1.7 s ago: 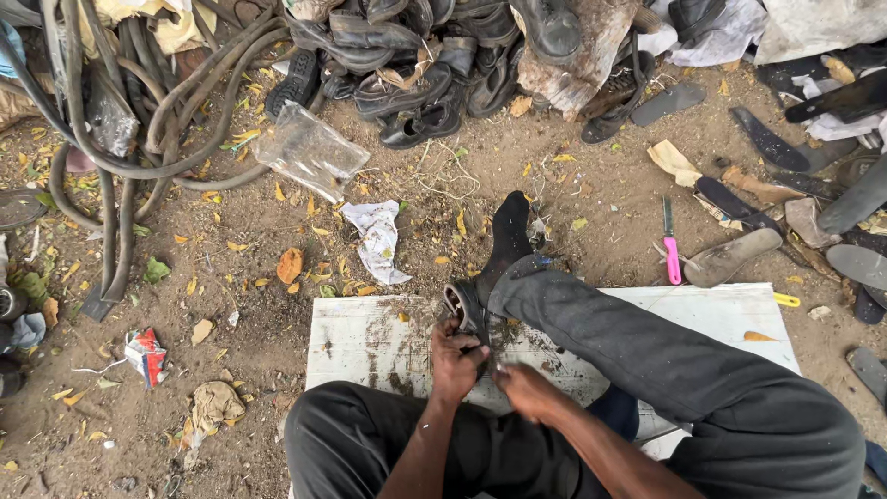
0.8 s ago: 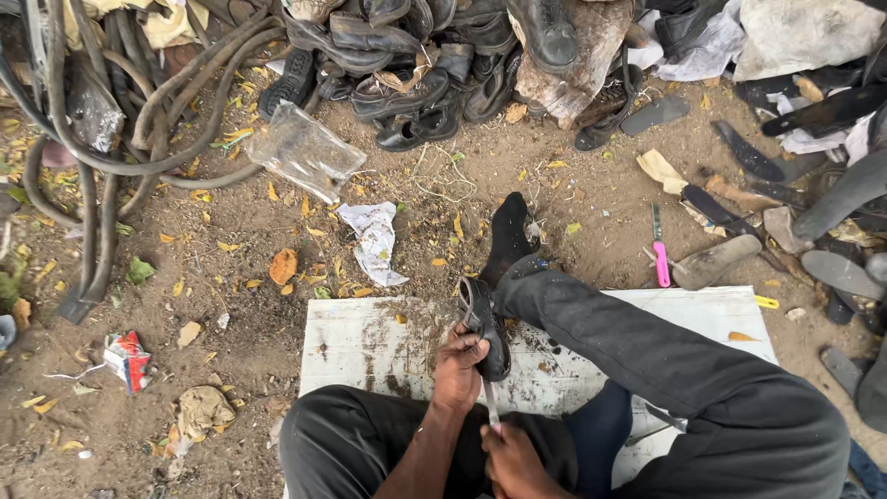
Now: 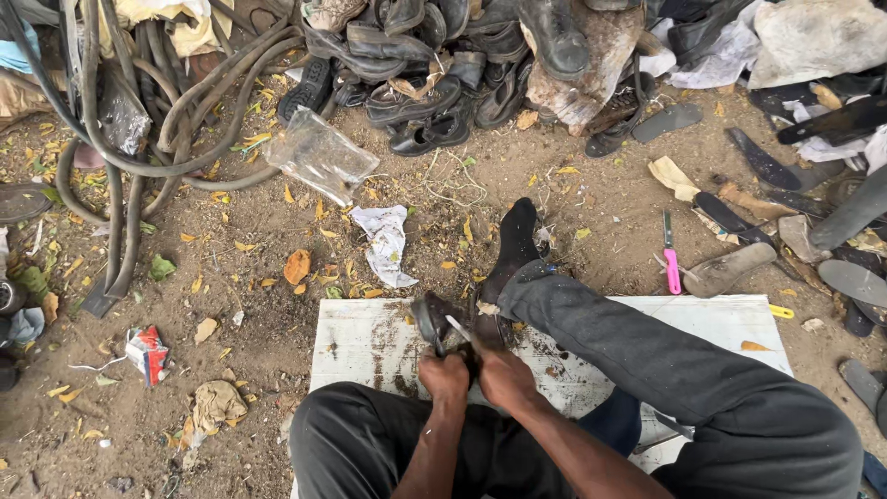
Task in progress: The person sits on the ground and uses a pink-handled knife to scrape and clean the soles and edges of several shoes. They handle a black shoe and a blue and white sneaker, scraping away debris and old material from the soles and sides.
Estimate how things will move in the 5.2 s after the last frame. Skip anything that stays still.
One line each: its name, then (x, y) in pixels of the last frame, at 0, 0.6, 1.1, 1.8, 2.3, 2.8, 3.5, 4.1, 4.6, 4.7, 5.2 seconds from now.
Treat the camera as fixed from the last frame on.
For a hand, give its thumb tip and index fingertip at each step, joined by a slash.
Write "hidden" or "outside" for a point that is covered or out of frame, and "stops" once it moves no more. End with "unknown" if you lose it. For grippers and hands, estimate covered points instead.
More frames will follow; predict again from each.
pink-handled knife: (464, 334) (494, 358) (520, 380) (519, 357) (509, 359) (497, 354) (507, 339) (498, 349) (492, 357) (491, 358) (500, 345)
worn black shoe (upper): (439, 327) (446, 348) (392, 349) (455, 340) (449, 334) (670, 174) hidden hidden hidden hidden hidden
dark brown shoe sole: (486, 324) (486, 324) (486, 324) (486, 324) (486, 324) (486, 324) (443, 340) hidden hidden hidden hidden
black strap shoe (upper): (430, 134) (430, 134) (430, 134) (430, 134) (430, 134) (430, 134) (430, 134) (430, 134) (453, 226) (456, 283) (461, 313)
left hand: (453, 354)/(449, 352) (451, 360)/(442, 356) (408, 363)/(399, 355) (477, 350)/(459, 332) (481, 354)/(464, 340) (668, 262)/(649, 211) (420, 368)/(425, 359) (462, 147)/(443, 126) (447, 256)/(440, 246) (432, 305)/(430, 289) (437, 333)/(445, 327)
right hand: (486, 367)/(471, 334) (497, 404)/(481, 368) (535, 423)/(529, 402) (529, 385)/(524, 350) (524, 377)/(510, 353) (515, 385)/(501, 365) (519, 369)/(513, 337) (510, 367)/(507, 340) (505, 374)/(500, 349) (504, 377)/(500, 353) (511, 378)/(513, 352)

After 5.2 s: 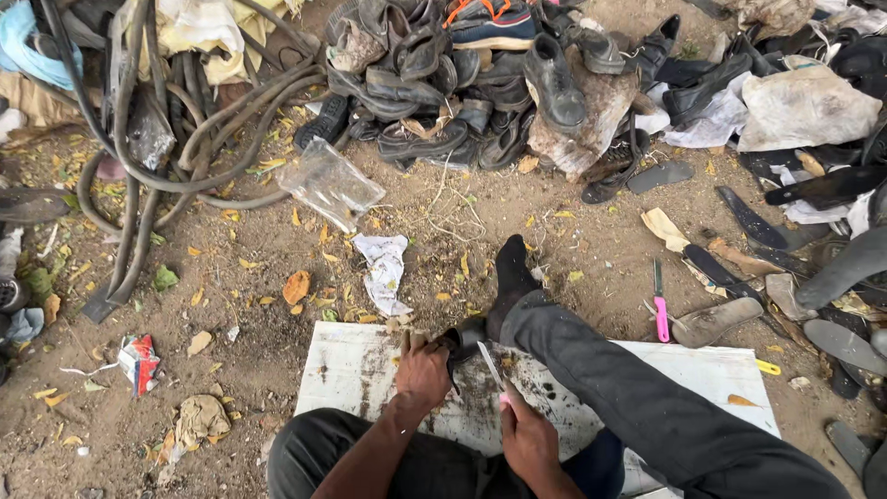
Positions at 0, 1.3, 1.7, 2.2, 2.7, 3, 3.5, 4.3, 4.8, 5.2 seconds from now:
pink-handled knife: (495, 377) (468, 370) (459, 382) (449, 378) (464, 399) (499, 397) (487, 398) (488, 390) stops
black strap shoe (upper): (460, 342) (458, 340) (456, 342) (454, 339) (463, 350) (482, 361) (471, 355) (485, 355) (495, 362) (499, 357)
left hand: (435, 359)/(443, 354) (449, 360)/(443, 353) (447, 354)/(446, 355) (447, 355)/(445, 354) (465, 356)/(464, 358) (488, 371)/(481, 371) (479, 363)/(474, 361) (485, 356)/(477, 355) (485, 349)/(485, 349) (491, 367)/(494, 356)
right hand: (502, 412)/(506, 385) (476, 404)/(476, 377) (464, 397)/(460, 383) (451, 403)/(443, 407) (468, 399)/(465, 390) (506, 400)/(502, 394) (491, 411)/(485, 403) (492, 406)/(488, 400) (492, 414)/(494, 400) (486, 399)/(479, 392)

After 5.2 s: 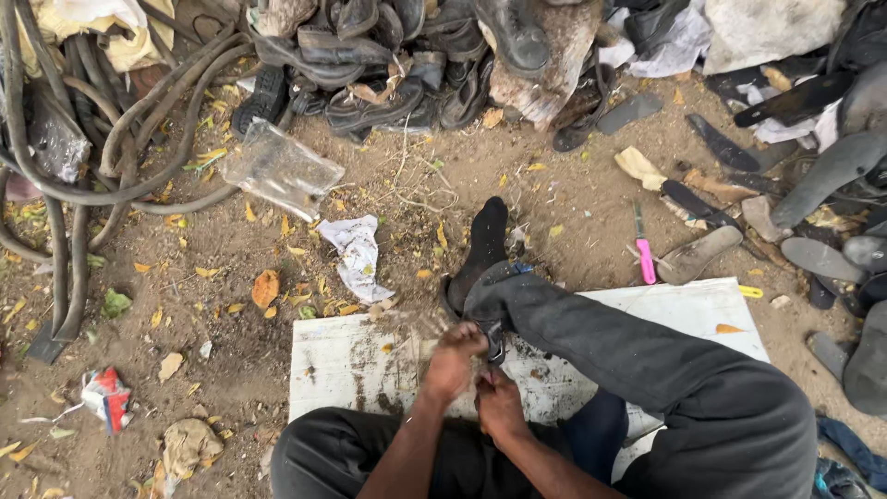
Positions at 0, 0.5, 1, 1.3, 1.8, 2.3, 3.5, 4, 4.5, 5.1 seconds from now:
pink-handled knife: (485, 373) (501, 372) (475, 342) (487, 354) (471, 358) hidden (499, 419) (493, 392) (508, 412) (508, 402)
black strap shoe (upper): (488, 341) (440, 379) (458, 351) (460, 335) (460, 336) (460, 342) (465, 358) (472, 355) (488, 352) (502, 356)
left hand: (482, 352)/(483, 341) (486, 369)/(487, 360) (470, 344)/(470, 346) (465, 338)/(466, 338) (460, 338)/(460, 342) (459, 338)/(459, 346) (457, 351)/(446, 344) (485, 382)/(482, 372) (497, 374)/(492, 366) (512, 374)/(508, 372)
right hand: (481, 384)/(473, 378) (503, 379)/(498, 373) (486, 360)/(489, 358) (486, 362)/(488, 360) (479, 377)/(479, 371) (474, 381)/(472, 374) (497, 428)/(497, 419) (500, 396)/(499, 388) (509, 416)/(511, 410) (511, 430)/(511, 437)

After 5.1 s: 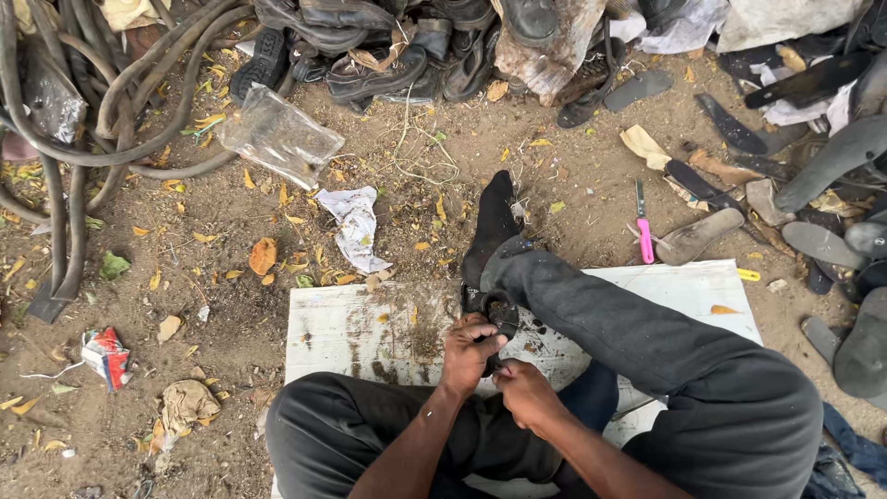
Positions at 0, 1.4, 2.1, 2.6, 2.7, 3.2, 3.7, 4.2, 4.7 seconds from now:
pink-handled knife: (499, 367) (514, 404) (466, 329) (474, 360) (476, 367) (486, 403) (533, 395) (503, 360) (516, 365)
black strap shoe (upper): (495, 323) (476, 336) (443, 311) (443, 336) (442, 331) (463, 370) (390, 401) (456, 314) (470, 321)
left hand: (504, 341)/(500, 338) (468, 333)/(460, 333) (458, 337)/(449, 341) (453, 346)/(444, 358) (452, 357)/(445, 366) (463, 400)/(452, 399) (403, 408)/(393, 405) (498, 380)/(467, 324) (474, 354)/(465, 351)
right hand: (501, 394)/(501, 401) (517, 430)/(524, 417) (494, 364)/(478, 334) (490, 363)/(475, 349) (491, 369)/(475, 351) (506, 408)/(499, 398) (570, 411)/(551, 385) (514, 375)/(504, 352) (534, 386)/(529, 374)

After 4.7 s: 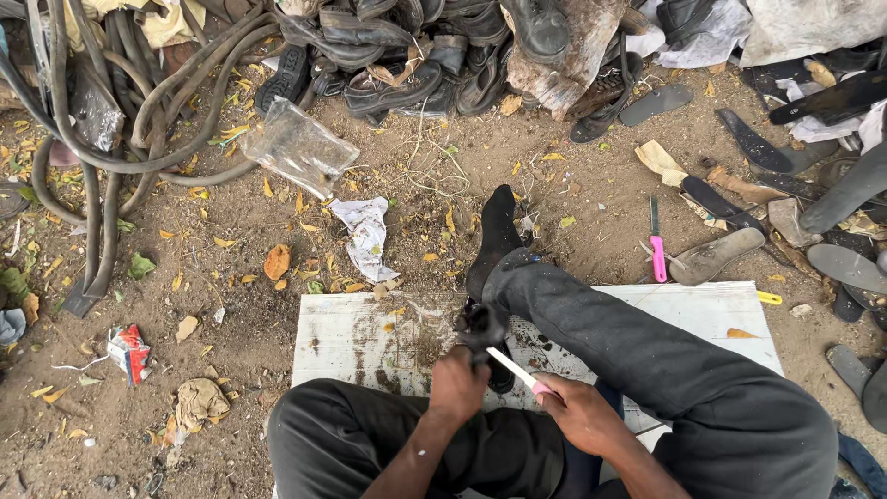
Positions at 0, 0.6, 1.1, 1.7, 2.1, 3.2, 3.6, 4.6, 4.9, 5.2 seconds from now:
pink-handled knife: (523, 376) (520, 383) (520, 373) (497, 342) hidden hidden (469, 316) hidden hidden (561, 338)
black strap shoe (upper): (480, 330) (553, 205) outside hidden hidden hidden hidden hidden hidden hidden
black shoe sole: (500, 369) (500, 369) (484, 342) (44, 293) hidden hidden hidden hidden hidden hidden
dirty brownish plastic bag: (565, 58) (565, 58) (565, 58) (565, 58) (565, 58) (402, 277) (381, 310) hidden hidden hidden
shiny black lace-up shoe: hidden hidden hidden hidden hidden hidden hidden (359, 320) (365, 339) (372, 337)
left hand: (481, 363)/(472, 359) (595, 252)/(590, 242) (471, 330)/(476, 337) (210, 324)/(213, 317) (493, 126)/(496, 125) (361, 294)/(355, 293) (392, 274)/(386, 273) (320, 305)/(308, 292) (357, 326)/(348, 294) (366, 317)/(339, 332)
right hand: (539, 398)/(535, 386) (525, 393)/(522, 387) (534, 397)/(531, 389) (506, 373)/(505, 356) (485, 370)/(483, 350) (493, 361)/(491, 343) (449, 348)/(463, 324) (751, 147)/(748, 139) unknown

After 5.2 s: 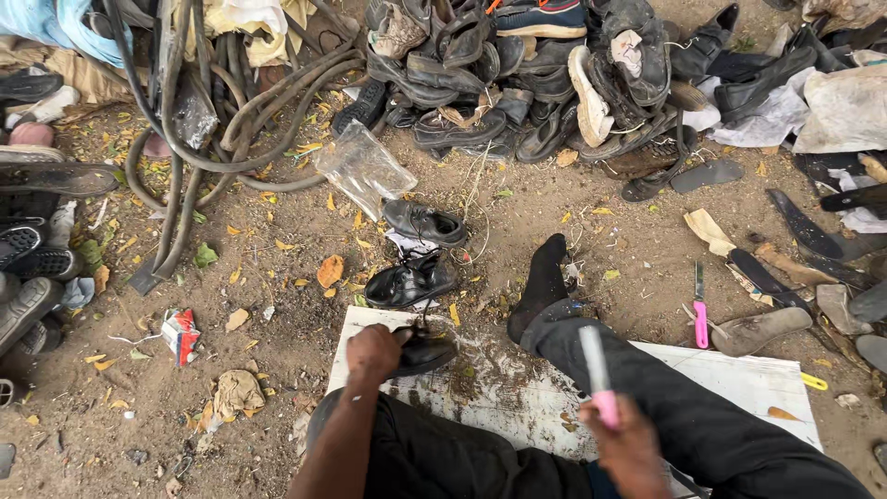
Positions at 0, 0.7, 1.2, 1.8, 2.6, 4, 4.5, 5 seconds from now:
pink-handled knife: (600, 381) (548, 410) (538, 425) (541, 410) (502, 373) stops
shiny black lace-up shoe: (416, 353) (472, 331) (483, 343) (503, 340) stops
left hand: (414, 333)/(385, 344) (454, 375)/(455, 363) (458, 378)/(457, 360) (472, 368)/(475, 361) (475, 367)/(477, 360) (481, 368)/(475, 362) (482, 365)/(476, 359) (476, 357)/(471, 351)
right hand: (593, 413)/(600, 409) (554, 441)/(558, 439) (553, 460)/(551, 456) (545, 426)/(548, 413) (513, 401)/(517, 382) (510, 414)/(514, 377) (513, 418)/(515, 382) (503, 401)/(502, 383)

